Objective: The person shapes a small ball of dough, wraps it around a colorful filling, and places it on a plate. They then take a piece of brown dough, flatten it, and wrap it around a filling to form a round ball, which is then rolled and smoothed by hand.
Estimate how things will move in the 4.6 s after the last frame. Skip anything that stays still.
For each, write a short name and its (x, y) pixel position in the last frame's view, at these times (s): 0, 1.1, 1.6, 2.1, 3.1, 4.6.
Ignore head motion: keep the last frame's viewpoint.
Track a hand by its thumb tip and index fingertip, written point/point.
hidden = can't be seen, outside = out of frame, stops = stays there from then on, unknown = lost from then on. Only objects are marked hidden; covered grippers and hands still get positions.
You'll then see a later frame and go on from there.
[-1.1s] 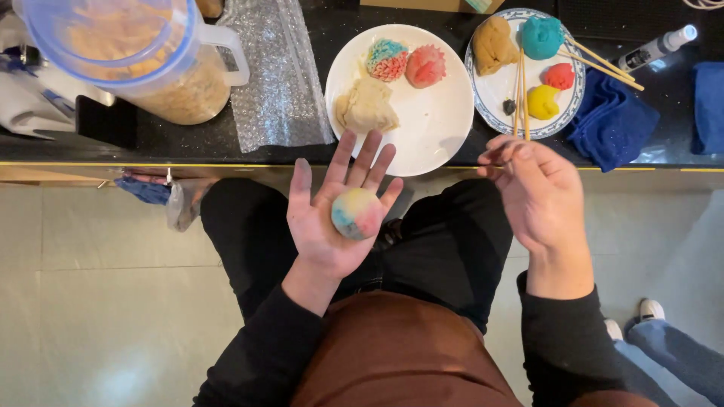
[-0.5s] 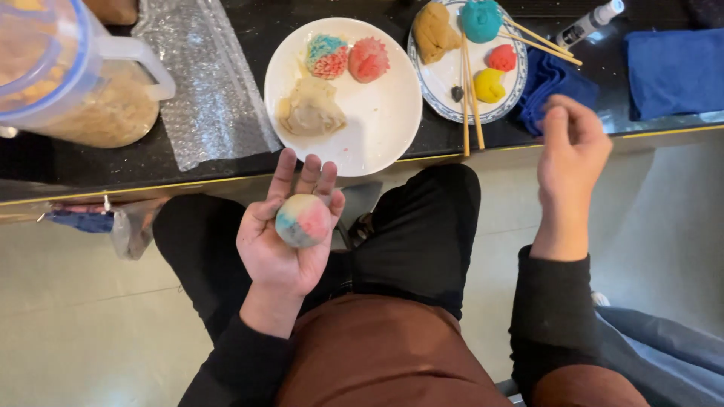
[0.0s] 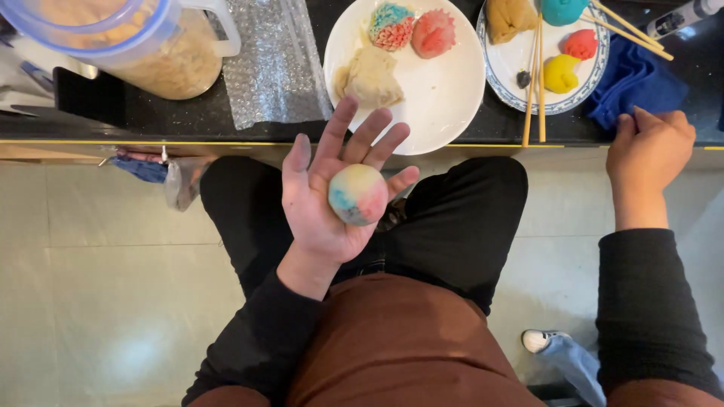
multicolored dough ball: (358, 194) (316, 191) (298, 178) (304, 163) (370, 165) (380, 222)
flat wooden shaping tool with blue-stained tip: hidden outside hidden hidden (510, 147) (545, 193)
left hand: (303, 136)/(355, 103) (294, 167)/(305, 121) (269, 145)/(284, 108) (271, 124)/(296, 102) (337, 127)/(360, 121) (341, 214)/(379, 167)
right hand: (626, 119)/(633, 109) outside outside unknown

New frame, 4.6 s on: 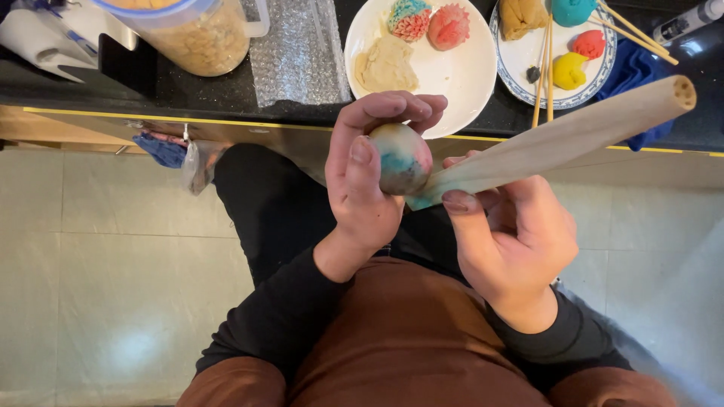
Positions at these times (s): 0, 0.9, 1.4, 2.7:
multicolored dough ball: (398, 158) (388, 146) (362, 129) (363, 151)
flat wooden shaping tool with blue-stained tip: (552, 142) (583, 95) (545, 97) (533, 130)
left hand: (364, 145)/(400, 110) (352, 100)/(393, 87) (329, 95)/(364, 91) (332, 93)/(373, 94)
right hand: (457, 183)/(472, 171) (509, 162)/(519, 148) (486, 157)/(492, 146) (445, 172)/(459, 155)

